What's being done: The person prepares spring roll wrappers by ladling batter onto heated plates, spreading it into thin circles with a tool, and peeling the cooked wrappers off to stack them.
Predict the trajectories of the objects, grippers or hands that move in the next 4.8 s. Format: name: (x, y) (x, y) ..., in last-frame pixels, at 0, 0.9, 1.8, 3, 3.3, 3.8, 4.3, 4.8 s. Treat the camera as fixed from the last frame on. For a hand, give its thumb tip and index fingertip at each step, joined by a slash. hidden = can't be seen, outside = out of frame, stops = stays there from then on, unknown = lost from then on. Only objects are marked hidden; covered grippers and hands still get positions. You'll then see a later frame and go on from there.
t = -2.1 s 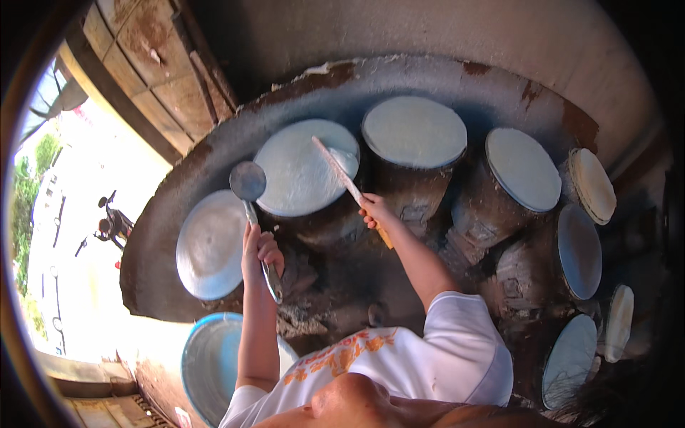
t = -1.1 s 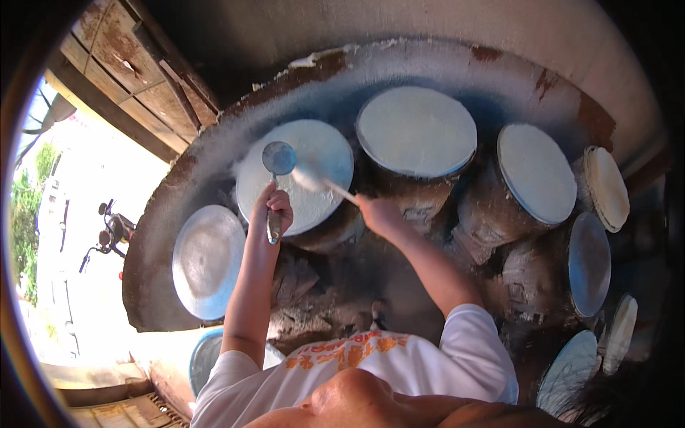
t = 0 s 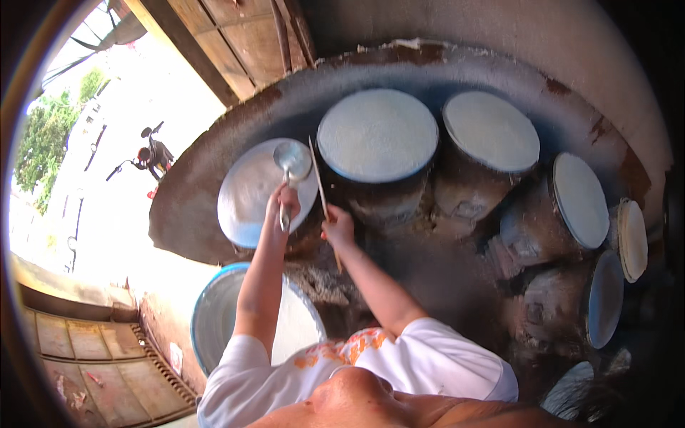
metal ladle: (288, 179) (244, 185) (217, 201) (208, 217) (213, 206) (213, 236) (178, 298) (186, 297)
long flat spatula with wooden handle: (323, 198) (282, 171) (257, 181) (261, 190) (298, 164) (285, 219) (267, 255) (285, 258)
left hand: (288, 179)/(282, 191) (252, 194)/(245, 184) (229, 217)/(228, 213) (225, 233)/(213, 228) (236, 220)/(215, 217) (235, 244)/(214, 245) (205, 311)/(180, 298) (215, 319)/(191, 300)
right hand: (326, 220)/(329, 203) (308, 195)/(302, 188) (288, 187)/(280, 189) (297, 178)/(285, 181) (319, 170)/(309, 169) (334, 206)/(320, 210) (271, 266)/(274, 264) (300, 265)/(299, 261)

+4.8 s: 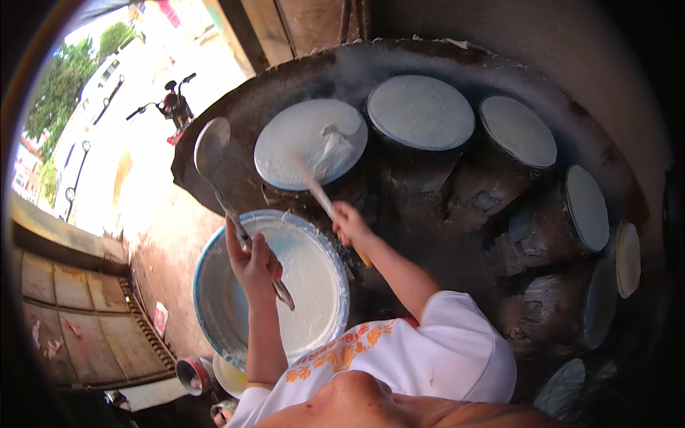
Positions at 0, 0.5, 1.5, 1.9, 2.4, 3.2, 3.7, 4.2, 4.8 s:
metal ladle: (230, 209) (284, 162) (310, 140) (326, 159) (294, 281) (274, 276) (217, 251) (512, 223) (625, 319)
long flat spatula with wooden handle: (324, 203) (337, 189) (381, 150) (369, 155) (326, 266) (330, 287) (305, 264) (535, 279) (591, 328)
left hand: (260, 236)/(233, 215) (305, 186)/(279, 169) (309, 139)/(308, 150) (316, 167)/(316, 182) (293, 284)/(289, 274) (273, 275)/(279, 300) (215, 259)/(217, 287) (495, 230)/(505, 229) (615, 311)/(617, 311)
right hand: (339, 211)/(336, 209) (375, 192)/(368, 188) (395, 170)/(390, 165) (376, 179)/(373, 170) (349, 271)/(351, 272) (352, 301)/(339, 289) (339, 289)/(322, 280) (528, 313)/(528, 293) (559, 351)/(559, 350)

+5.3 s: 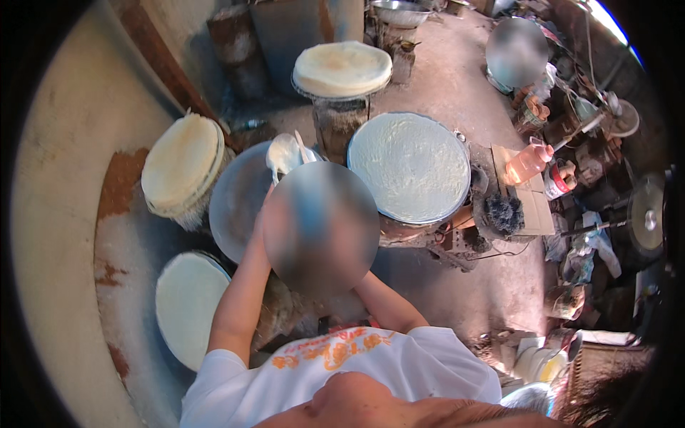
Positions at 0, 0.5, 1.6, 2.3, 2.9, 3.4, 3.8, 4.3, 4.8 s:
metal ladle: (277, 173) (242, 201) (223, 259) (222, 257) (250, 280) (250, 281) (271, 254) (210, 333) (220, 343)
long flat spatula with wooden handle: (304, 153) (310, 197) (250, 197) (260, 202) (262, 208) (280, 200) (298, 194) (260, 281) (301, 263)
left hand: (282, 191)/(288, 180) (251, 206)/(242, 191) (235, 271)/(231, 263) (240, 270)/(225, 262) (276, 284)/(254, 287) (277, 285)/(257, 285) (291, 264)/(268, 263) (222, 342)/(205, 321) (235, 360)/(214, 337)
right hand: (332, 230)/(331, 216) (328, 244)/(322, 229) (293, 204)/(279, 204) (303, 186)/(288, 188) (297, 182)/(287, 185) (325, 169)/(310, 173) (343, 179)/(330, 180) (274, 289)/(272, 283) (306, 277)/(302, 270)

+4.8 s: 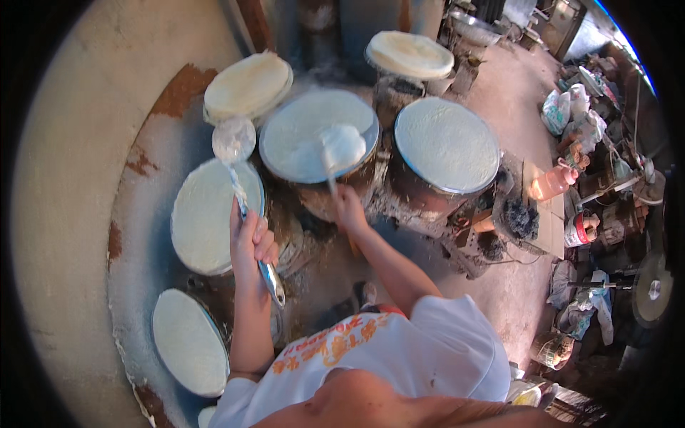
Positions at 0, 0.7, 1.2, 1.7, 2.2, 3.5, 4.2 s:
metal ladle: (242, 198) (355, 106) (341, 101) (342, 132) (382, 109) outside outside
long flat spatula with wooden handle: (333, 187) (373, 132) (383, 135) (374, 159) (354, 150) (203, 359) (203, 378)
left hand: (248, 215)/(237, 195) (339, 141)/(323, 131) (315, 131)/(313, 129) (328, 142)/(327, 151) (326, 174)/(330, 164) outside (223, 357)/(212, 363)
right hand: (333, 200)/(331, 195) (393, 159)/(387, 152) (401, 147)/(395, 145) (399, 184)/(394, 181) (390, 165)/(383, 163) (216, 314)/(210, 314) (192, 328)/(190, 330)

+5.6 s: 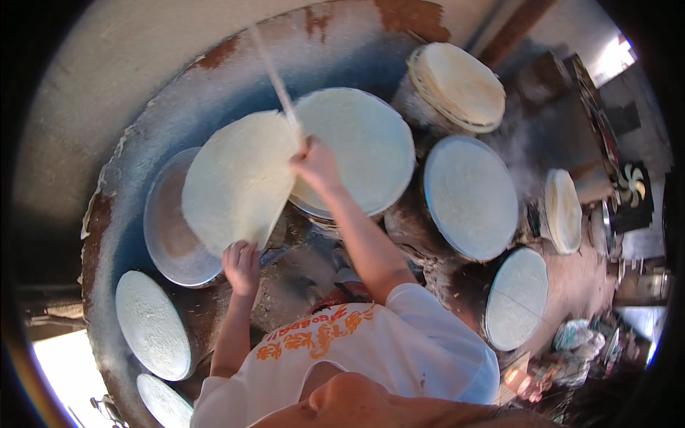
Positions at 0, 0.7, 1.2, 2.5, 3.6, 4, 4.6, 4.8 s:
long flat spatula with wooden handle: (281, 94) (391, 94) (396, 80) (514, 92) outside outside outside outside
thin round spring roll wrapper: (240, 182) (337, 151) (353, 130) (460, 83) (466, 95) stops
thin round spring roll wrapper: (353, 150) (353, 150) (363, 153) (459, 86) hidden hidden hidden hidden
left hand: (256, 250)/(256, 244) (344, 216)/(345, 204) (338, 156)/(337, 153) (396, 112)/(398, 103) (239, 421)/(241, 420) outside outside outside
right hand: (301, 159)/(307, 152) (398, 149)/(404, 147) (413, 136)/(420, 137) (498, 117)/(498, 124) (245, 419)/(234, 413) outside outside outside

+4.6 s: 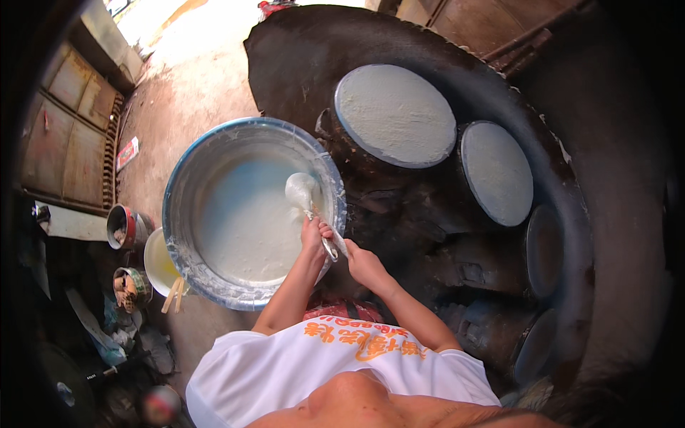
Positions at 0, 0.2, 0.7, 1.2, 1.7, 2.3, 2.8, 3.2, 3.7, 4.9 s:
metal ladle: (310, 212) (296, 195) (209, 58) (192, 60) (241, 164) (208, 194) (430, 195) (571, 357) (546, 374) (551, 346)
long flat spatula with wooden handle: (337, 238) (338, 234) (350, 166) (364, 133) (326, 202) (295, 206) (418, 253) (527, 338) (503, 366) (527, 367)
left hand: (315, 216)/(313, 213) (292, 203)/(295, 218) (203, 98)/(201, 145) (173, 119)/(172, 164) (229, 177)/(224, 205) (198, 216)/(195, 240) (402, 191)/(400, 203) (568, 335)/(563, 336) (543, 364)/(541, 364) (543, 332)/(546, 339)
right hand: (351, 254)/(345, 241) (352, 258)/(344, 238) (371, 215)/(356, 172) (390, 201)/(372, 151) (356, 243)/(342, 218) (333, 254)/(318, 232) (418, 281)/(414, 263) (498, 345)/(510, 346) (498, 363)/(500, 367) (511, 364)/(517, 366)

